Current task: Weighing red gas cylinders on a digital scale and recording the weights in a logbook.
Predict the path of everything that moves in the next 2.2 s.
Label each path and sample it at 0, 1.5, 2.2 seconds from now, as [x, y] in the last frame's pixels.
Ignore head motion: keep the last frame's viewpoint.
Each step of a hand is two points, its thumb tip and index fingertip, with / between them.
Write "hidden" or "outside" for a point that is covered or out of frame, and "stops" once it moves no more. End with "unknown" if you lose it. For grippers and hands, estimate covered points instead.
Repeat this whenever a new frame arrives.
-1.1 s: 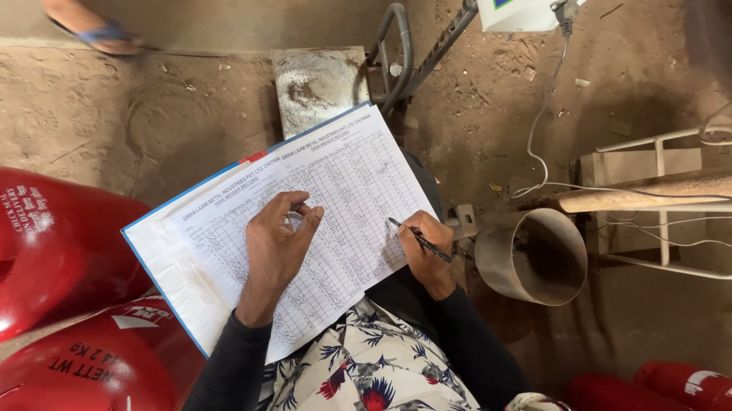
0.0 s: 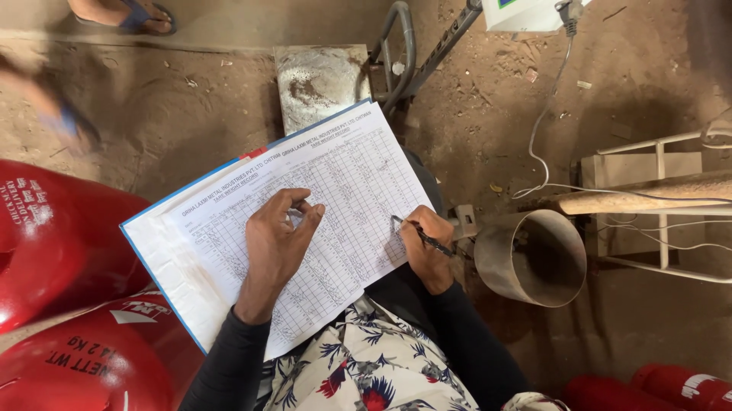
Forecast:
black pen: [426, 237] [379, 188] [368, 189]
left hand: [320, 207]/[308, 194] [297, 190]/[312, 195] outside
right hand: [407, 222]/[409, 225] [366, 184]/[368, 174] [352, 184]/[355, 178]

